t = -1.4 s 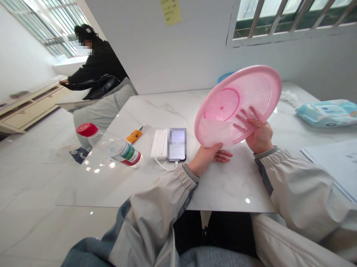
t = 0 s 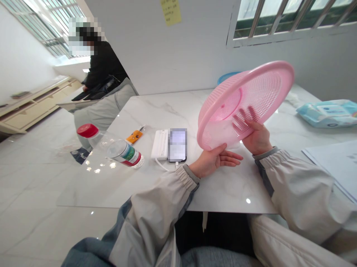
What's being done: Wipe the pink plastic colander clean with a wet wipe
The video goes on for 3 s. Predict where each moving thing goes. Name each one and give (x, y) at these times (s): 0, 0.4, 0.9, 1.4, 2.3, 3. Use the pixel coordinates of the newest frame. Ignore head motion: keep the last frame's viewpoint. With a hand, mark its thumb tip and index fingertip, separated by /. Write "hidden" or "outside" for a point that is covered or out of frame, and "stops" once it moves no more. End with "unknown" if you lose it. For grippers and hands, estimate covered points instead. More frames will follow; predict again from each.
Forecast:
pink plastic colander: (244, 105) (245, 103) (247, 109) (235, 105) (243, 110) (249, 111)
white wet wipe: (220, 135) (218, 133) (215, 133) (211, 133) (212, 139) (219, 144)
left hand: (228, 142)/(236, 152) (222, 138)/(230, 146) (218, 138)/(224, 143) (220, 136)/(226, 144) (221, 137)/(226, 147) (221, 137)/(224, 144)
right hand: (244, 119)/(249, 107) (241, 119)/(242, 111) (258, 109)/(250, 109) (237, 116)/(233, 114) (236, 117)/(231, 117) (247, 112)/(243, 112)

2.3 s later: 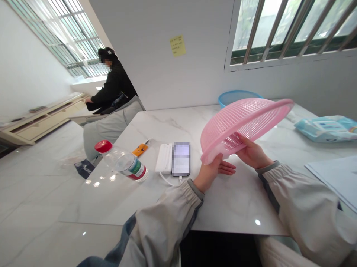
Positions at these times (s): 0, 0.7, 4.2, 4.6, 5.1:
pink plastic colander: (243, 126) (249, 127) (248, 125) (242, 120) (239, 118)
white wet wipe: (215, 153) (222, 158) (216, 166) stops
left hand: (224, 151)/(230, 161) (225, 151)/(228, 158) (229, 155)/(223, 158) (231, 156)/(223, 145) (232, 155)/(227, 146)
right hand: (237, 133)/(233, 132) (247, 128)/(243, 128) (243, 130)/(239, 131) (243, 129)/(237, 132) (243, 130)/(240, 133)

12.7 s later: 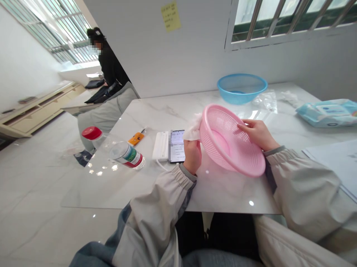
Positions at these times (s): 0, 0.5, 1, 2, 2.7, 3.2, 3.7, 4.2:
pink plastic colander: (232, 141) (232, 120) (241, 102) (240, 92) (228, 104) (233, 105) (239, 109) (239, 110)
white wet wipe: (194, 128) (200, 130) (210, 137) (203, 132) (206, 136) (207, 134) (215, 144) (203, 141)
left hand: (200, 129)/(200, 120) (209, 132)/(208, 125) (210, 131)/(211, 129) (217, 138)/(212, 132) (217, 137)/(215, 138) (214, 134)/(214, 155) (224, 144)/(224, 143) (215, 142)/(222, 145)

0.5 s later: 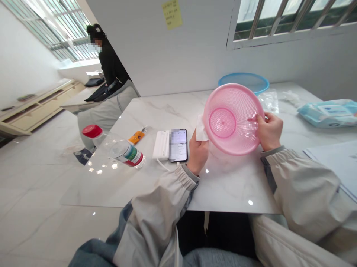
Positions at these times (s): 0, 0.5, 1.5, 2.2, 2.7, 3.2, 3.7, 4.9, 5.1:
pink plastic colander: (234, 119) (243, 101) (242, 91) (230, 103) (235, 105) (241, 108) (241, 110) (252, 114) (251, 113)
white wet wipe: (201, 129) (211, 137) (204, 131) (207, 135) (208, 133) (216, 143) (204, 141) (203, 144) (202, 143)
left hand: (211, 131)/(210, 124) (211, 130)/(212, 128) (219, 137)/(213, 131) (219, 136)/(216, 137) (215, 133)/(215, 154) (226, 144)/(225, 143) (217, 141)/(224, 145) (216, 145)/(225, 151) (218, 145)/(226, 150)

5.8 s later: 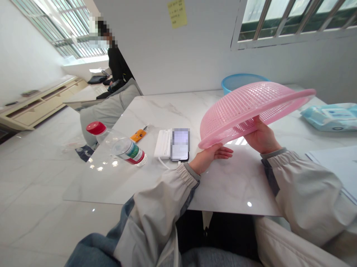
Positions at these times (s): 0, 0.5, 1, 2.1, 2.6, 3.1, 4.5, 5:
pink plastic colander: (252, 113) (257, 118) (258, 116) hidden hidden (269, 119) (260, 117) (257, 114)
left hand: (225, 141)/(230, 150) (218, 137)/(226, 148) (222, 138)/(228, 150) (226, 142)/(225, 143) (227, 139)/(229, 147) (233, 141)/(234, 152) (223, 137)/(227, 150) (224, 142)/(230, 153)
right hand: (255, 112)/(247, 110) (262, 112)/(260, 111) (259, 111)/(257, 109) unknown

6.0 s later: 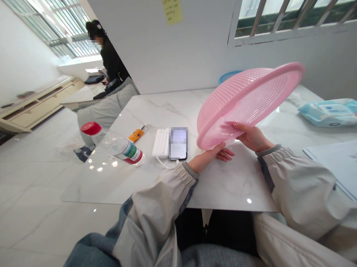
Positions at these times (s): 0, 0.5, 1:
pink plastic colander: (247, 105) (253, 110) (257, 107)
white wet wipe: (216, 136) (211, 141) (211, 141)
right hand: (232, 122)/(227, 121) (252, 110)/(249, 110) (255, 109)/(253, 110)

